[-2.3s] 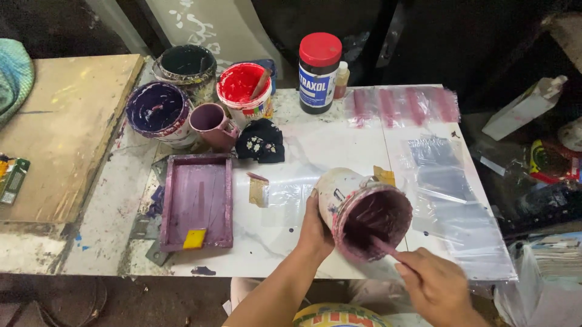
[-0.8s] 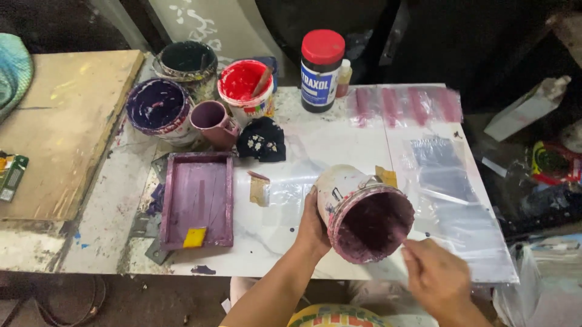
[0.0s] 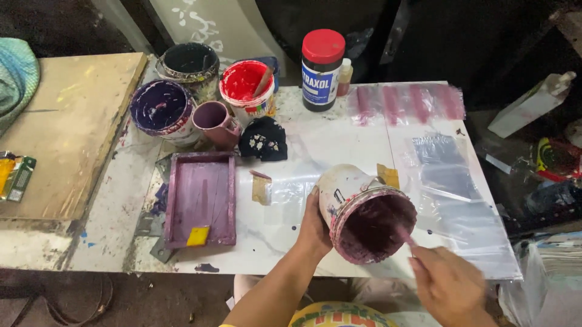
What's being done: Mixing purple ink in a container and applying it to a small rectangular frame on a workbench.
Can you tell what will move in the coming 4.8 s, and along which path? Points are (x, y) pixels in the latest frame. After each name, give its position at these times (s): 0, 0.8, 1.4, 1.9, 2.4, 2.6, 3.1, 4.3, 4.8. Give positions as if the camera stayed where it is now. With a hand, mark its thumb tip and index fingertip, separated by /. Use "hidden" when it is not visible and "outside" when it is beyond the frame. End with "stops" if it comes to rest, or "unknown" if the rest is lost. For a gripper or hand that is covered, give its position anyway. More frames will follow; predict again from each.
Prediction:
white tub of mauve ink: (366, 215) (369, 217) (356, 208) (369, 210) (354, 186) (349, 178) (320, 119) (313, 110) (313, 110)
ink-coated stirring stick: (408, 240) (392, 256) (378, 247) (389, 251) (369, 216) (363, 205) (340, 115) (330, 102) (330, 102)
left hand: (316, 186)/(338, 187) (321, 187)/(341, 185) (307, 183)/(335, 182) (318, 186)/(350, 186) (310, 186)/(313, 180) (303, 174)/(311, 173) (295, 141)/(300, 144) (286, 234)/(284, 223) (278, 225)/(273, 214)
right hand: (413, 261)/(411, 248) (398, 268)/(395, 259) (432, 248)/(425, 247) unknown

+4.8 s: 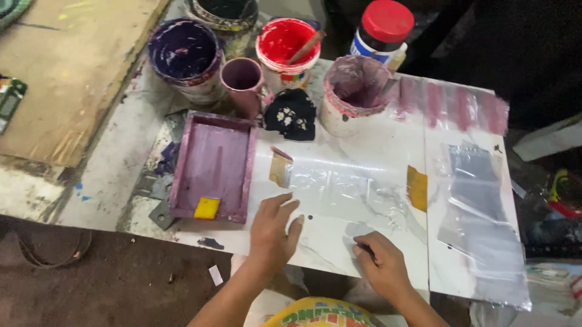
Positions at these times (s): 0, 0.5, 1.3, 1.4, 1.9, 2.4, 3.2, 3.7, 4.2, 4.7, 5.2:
small purple screen-printing frame: (214, 167) (214, 167) (214, 167) (216, 167) (217, 164) (222, 162) (348, 201) (396, 208) (409, 212) (399, 210) (397, 206)
small yellow squeegee: (207, 208) (207, 208) (207, 208) (207, 208) (207, 205) (213, 206) (342, 246) (397, 249) (409, 253) (401, 251) (401, 247)
left hand: (298, 214)/(296, 201) (297, 211)/(293, 200) (183, 167)/(170, 169) (182, 167)/(172, 169) (187, 173)/(179, 174) (183, 169)/(176, 165) (317, 201)/(312, 195) (364, 211)/(363, 203) (373, 218)/(373, 203) (366, 217)/(367, 205) (364, 219)/(363, 203)
right hand: (359, 248)/(356, 241) (371, 252)/(373, 235) (293, 242)/(288, 228) (275, 236)/(270, 220) (245, 202)/(246, 187) (254, 202)/(253, 185) (380, 246)/(379, 227) (433, 253)/(434, 233) (453, 258)/(452, 239) (442, 255)/(440, 236) (440, 251)/(437, 232)

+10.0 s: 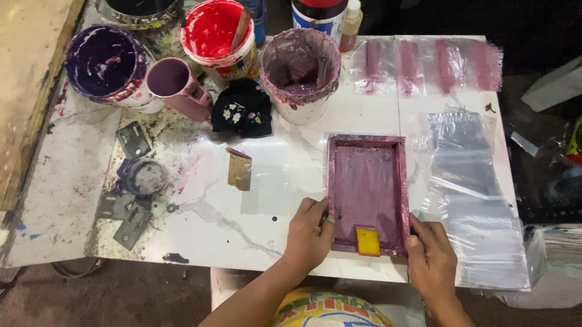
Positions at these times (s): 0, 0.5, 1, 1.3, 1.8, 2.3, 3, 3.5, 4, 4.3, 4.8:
ink-coated stirring stick: (322, 72) (322, 72) (322, 72) (322, 72) hidden hidden (314, 70) (358, 37) (361, 80) (361, 82) (376, 72)
left hand: (330, 219)/(330, 200) (331, 218)/(328, 197) (332, 215)/(331, 198) (331, 216)/(330, 199) (331, 214)/(331, 194) (335, 211)/(334, 194) (344, 230)/(335, 204) stops
right hand: (413, 237)/(412, 216) (412, 235)/(412, 216) (412, 233)/(411, 215) (411, 233)/(409, 215) (409, 232)/(406, 213) (405, 221)/(408, 207) (314, 66)/(320, 73) (396, 15)/(391, 20) (407, 81)/(410, 86) (405, 86)/(407, 95) (417, 94)/(420, 96)

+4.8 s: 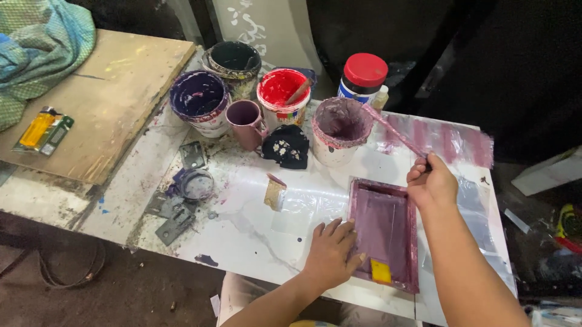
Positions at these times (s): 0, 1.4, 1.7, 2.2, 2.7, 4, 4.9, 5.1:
ink-coated stirring stick: (398, 134) (424, 224) (423, 224) (423, 225) (423, 225) (374, 121) (359, 131) (359, 131)
right hand: (428, 155)/(431, 157) (460, 236)/(454, 240) (457, 235)/(453, 237) (458, 235)/(454, 237) (458, 236)/(454, 237) (401, 120)/(401, 122) (390, 285)/(392, 269) (378, 293)/(381, 272)

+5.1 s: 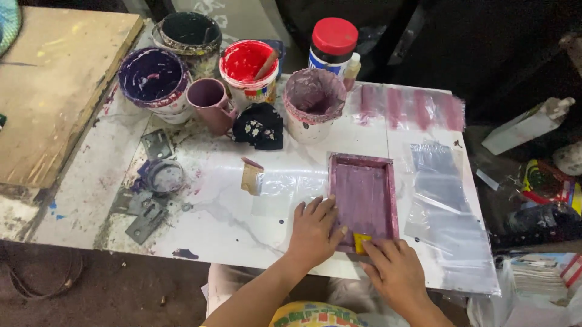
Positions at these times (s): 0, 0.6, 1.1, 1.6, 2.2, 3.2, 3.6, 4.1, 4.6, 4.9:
small yellow squeegee: (362, 243) (359, 229) (362, 228) (357, 224) (365, 242) (373, 198) (366, 225) (359, 214) (372, 180) (360, 176)
left hand: (344, 227)/(337, 209) (359, 251)/(337, 209) (354, 253)/(336, 210) stops
right hand: (364, 264)/(365, 243) (367, 226)/(366, 228) (365, 227)/(364, 228) (360, 222)/(358, 224) (372, 244)/(373, 247) (375, 199)/(378, 199) (366, 228)/(369, 230) (362, 216)/(362, 214) (374, 184)/(375, 180) (361, 179)/(361, 178)

